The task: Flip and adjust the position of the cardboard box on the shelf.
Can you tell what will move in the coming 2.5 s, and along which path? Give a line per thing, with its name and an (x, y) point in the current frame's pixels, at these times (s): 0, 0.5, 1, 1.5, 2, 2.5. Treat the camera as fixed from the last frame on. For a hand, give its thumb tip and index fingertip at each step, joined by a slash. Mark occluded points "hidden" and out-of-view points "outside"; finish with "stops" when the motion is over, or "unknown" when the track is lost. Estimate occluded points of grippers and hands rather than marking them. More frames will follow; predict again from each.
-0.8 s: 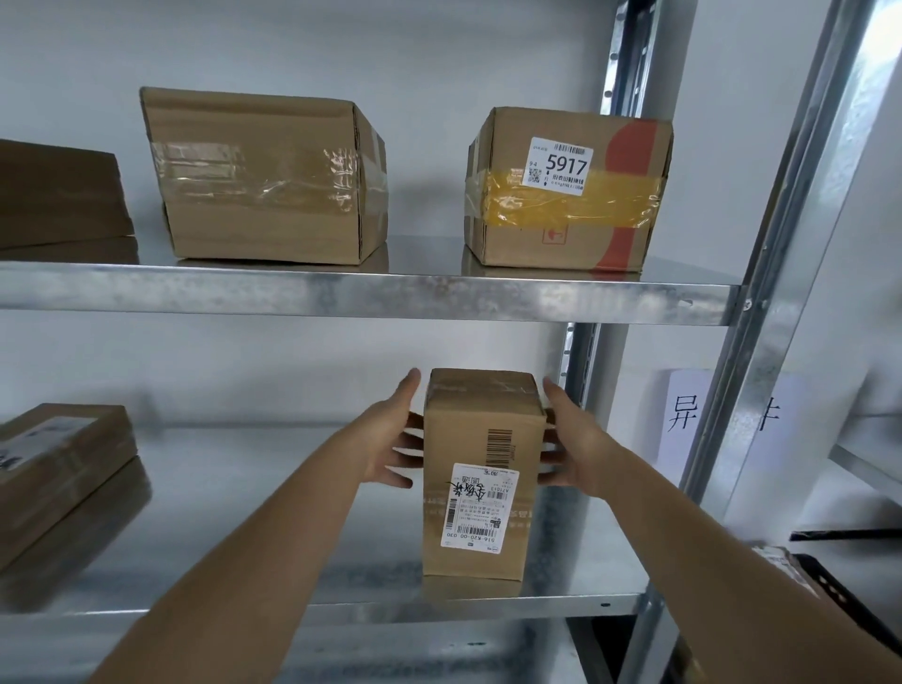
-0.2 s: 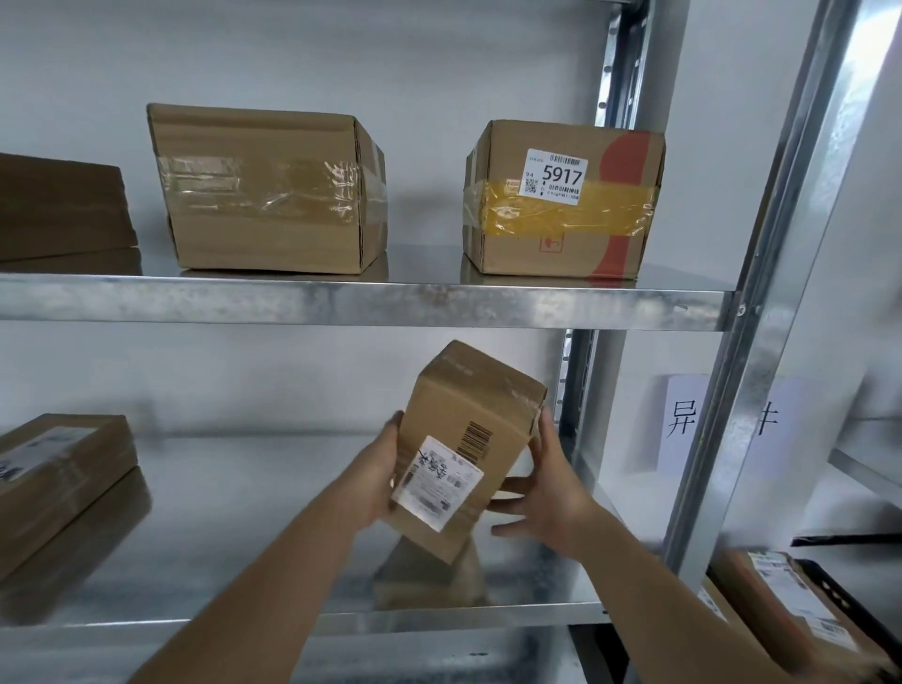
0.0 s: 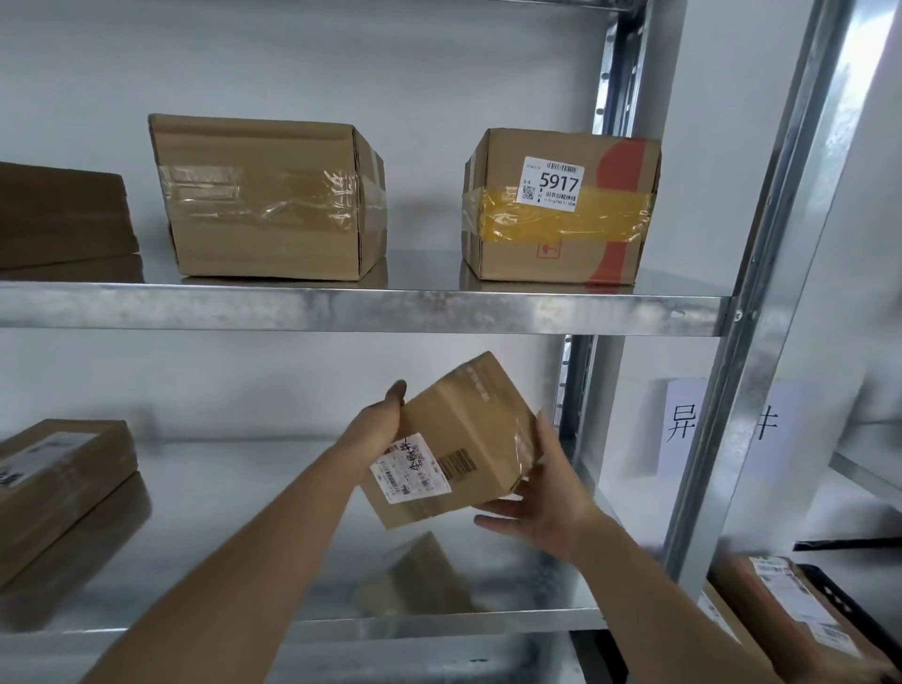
small cardboard box with white shipping label and barcode: (451, 443) (471, 495) (477, 509) (456, 511) (472, 510) (478, 505)
left hand: (399, 381)/(411, 419) (440, 452)/(443, 447) (387, 454)/(381, 456) (362, 468)/(391, 501) (433, 488)/(456, 503) (443, 490)/(461, 482)
right hand: (540, 415)/(492, 451) (561, 479)/(537, 497) (562, 454)/(569, 461) (495, 519)/(514, 466) (501, 489)/(507, 538) (513, 497)/(501, 493)

